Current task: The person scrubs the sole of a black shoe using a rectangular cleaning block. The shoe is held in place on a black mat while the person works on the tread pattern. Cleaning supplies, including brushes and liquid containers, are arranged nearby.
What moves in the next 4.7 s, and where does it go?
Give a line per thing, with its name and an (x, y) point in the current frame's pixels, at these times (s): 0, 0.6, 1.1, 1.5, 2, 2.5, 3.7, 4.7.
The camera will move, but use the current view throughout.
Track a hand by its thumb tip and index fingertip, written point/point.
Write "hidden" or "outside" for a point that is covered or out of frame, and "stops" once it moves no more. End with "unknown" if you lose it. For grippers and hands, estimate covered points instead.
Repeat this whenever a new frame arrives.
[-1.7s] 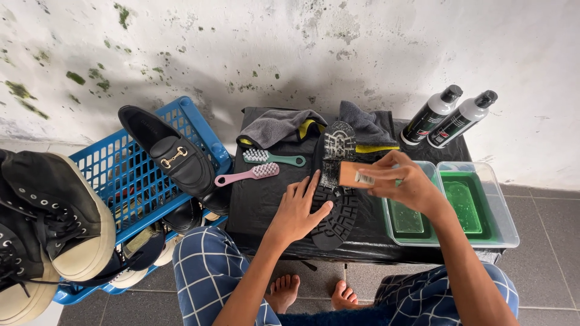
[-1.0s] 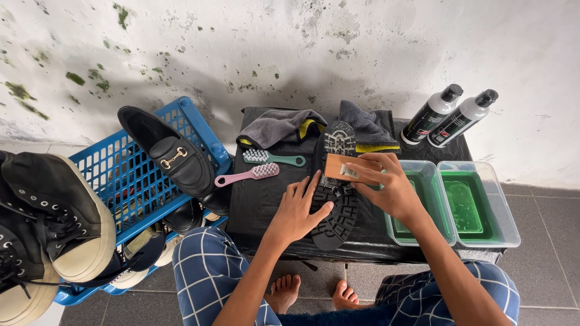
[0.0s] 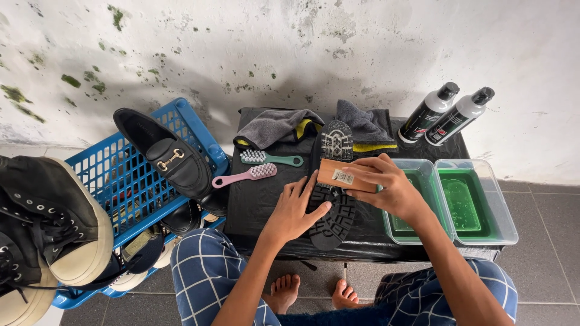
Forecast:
right hand: (349, 193)/(343, 167) (352, 186)/(343, 171) (350, 197)/(346, 175) (348, 196)/(344, 176) (349, 191)/(344, 169) (349, 192)/(344, 169) (348, 186)/(339, 167) (354, 180)/(345, 163)

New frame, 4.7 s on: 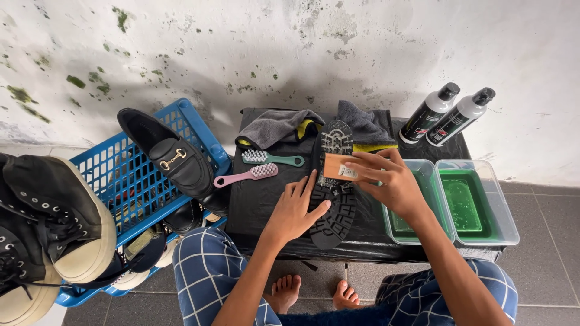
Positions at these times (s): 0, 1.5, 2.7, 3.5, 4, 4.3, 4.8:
rectangular wooden cleaning brush: (352, 168) (369, 169) (346, 178) (348, 173) (345, 173) (348, 169) (342, 170)
right hand: (355, 179)/(346, 162) (375, 185)/(363, 166) (349, 192)/(341, 169) (350, 185)/(342, 169) (340, 185)/(337, 167) (346, 180)/(341, 166) (345, 176)/(334, 171)

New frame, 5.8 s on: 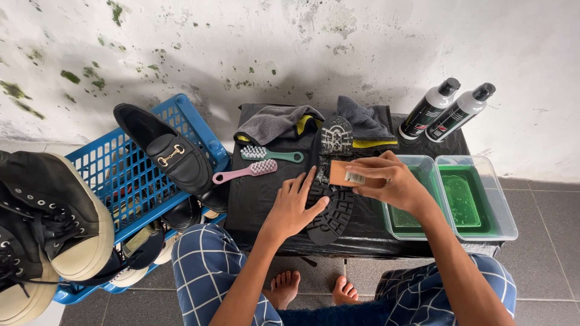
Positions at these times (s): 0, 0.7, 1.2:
rectangular wooden cleaning brush: (357, 175) (352, 164) (357, 172)
right hand: (356, 188)/(348, 166) (351, 176)/(344, 160) (356, 189)/(348, 171)

